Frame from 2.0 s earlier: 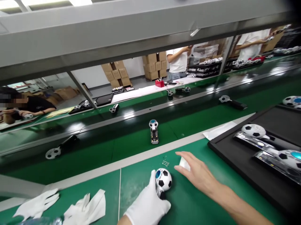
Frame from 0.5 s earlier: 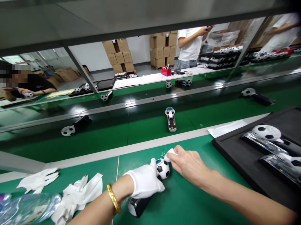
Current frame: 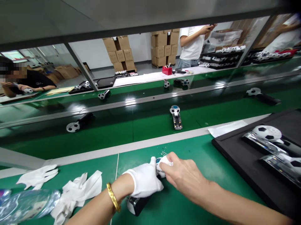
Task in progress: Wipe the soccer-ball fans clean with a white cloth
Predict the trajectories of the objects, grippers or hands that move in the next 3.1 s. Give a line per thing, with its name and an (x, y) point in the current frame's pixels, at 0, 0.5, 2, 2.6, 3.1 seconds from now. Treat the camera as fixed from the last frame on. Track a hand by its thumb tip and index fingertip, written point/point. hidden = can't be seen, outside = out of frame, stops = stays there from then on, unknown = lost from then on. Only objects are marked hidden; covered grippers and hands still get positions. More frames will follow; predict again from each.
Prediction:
white sponge pad: (165, 162) (166, 155) (168, 156) (192, 156) (192, 156)
white cloth: hidden hidden (182, 144) (201, 169) (157, 158)
left hand: (159, 188)/(155, 160) (156, 189)/(156, 160) (157, 174)/(152, 170) (156, 180)/(157, 173) (167, 184)/(163, 183)
right hand: (171, 165)/(166, 165) (174, 160)/(168, 160) (175, 166)/(171, 165) (189, 151)/(183, 146) (151, 152)/(144, 153)

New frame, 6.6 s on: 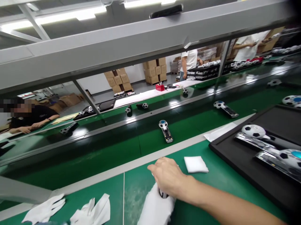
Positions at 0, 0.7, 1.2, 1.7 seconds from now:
soccer-ball fan with black handle: (163, 194) (159, 179) (162, 177) (165, 176)
left hand: (170, 189)/(170, 194) (159, 178)/(166, 181) unknown
right hand: (157, 177)/(150, 177) (158, 151)/(152, 150) (160, 152)/(154, 149) (192, 166)/(185, 158)

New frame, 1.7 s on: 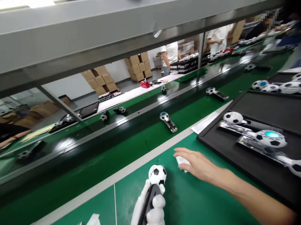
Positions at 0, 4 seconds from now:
soccer-ball fan with black handle: (156, 182) (170, 185)
left hand: (147, 189)/(155, 188) (174, 192)/(174, 193)
right hand: (182, 165)/(175, 157) (154, 172)/(148, 177)

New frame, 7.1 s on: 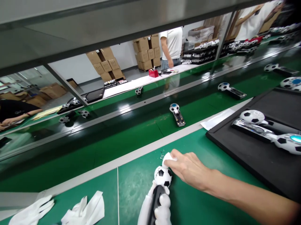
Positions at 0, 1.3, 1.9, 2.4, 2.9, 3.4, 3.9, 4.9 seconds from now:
soccer-ball fan with black handle: (161, 184) (162, 185) (162, 183) (163, 184) (162, 182) (163, 182) (171, 185) hidden
white sponge pad: (168, 159) (172, 166) (168, 160) (170, 161) (179, 148) (198, 152) stops
white cloth: hidden hidden hidden hidden hidden (193, 172) (166, 155) (235, 129)
left hand: (158, 187)/(166, 189) (159, 188)/(167, 189) (160, 187)/(168, 188) (161, 188)/(169, 190) (161, 186)/(170, 189) (160, 185)/(171, 191) (165, 185)/(166, 178) unknown
right hand: (174, 166)/(170, 169) (177, 171)/(167, 171) (176, 169)/(168, 171) (176, 169)/(167, 169) (184, 155)/(176, 153) (184, 158)/(174, 151) (160, 146)/(155, 144) (238, 125)/(227, 122)

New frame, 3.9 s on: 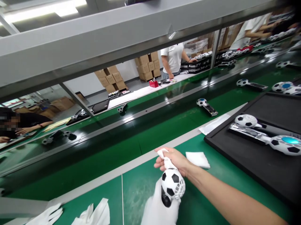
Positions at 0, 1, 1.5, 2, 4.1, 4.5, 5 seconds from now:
soccer-ball fan with black handle: (171, 189) hidden hidden (164, 125) stops
soccer-ball fan with black handle: (277, 142) (277, 142) (269, 135) (242, 138) (154, 193) (160, 200) (159, 199)
white cloth: (167, 161) (228, 134) hidden hidden (170, 189) (179, 189) hidden
right hand: (161, 152)/(157, 150) (230, 130)/(221, 128) (274, 142)/(287, 130) (252, 147)/(256, 126) (161, 213)/(150, 179) (170, 204)/(162, 186) (204, 165)/(197, 159)

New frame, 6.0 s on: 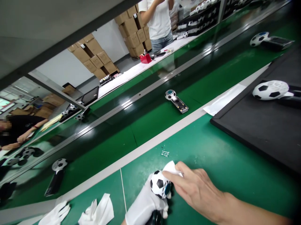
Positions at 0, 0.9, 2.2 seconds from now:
white sponge pad: (172, 169) (175, 160) (175, 159)
left hand: (166, 206)/(162, 182) (167, 201)/(161, 176) (170, 186)/(165, 180)
right hand: (180, 178)/(164, 173) (183, 172)/(166, 167) (181, 170)/(170, 171)

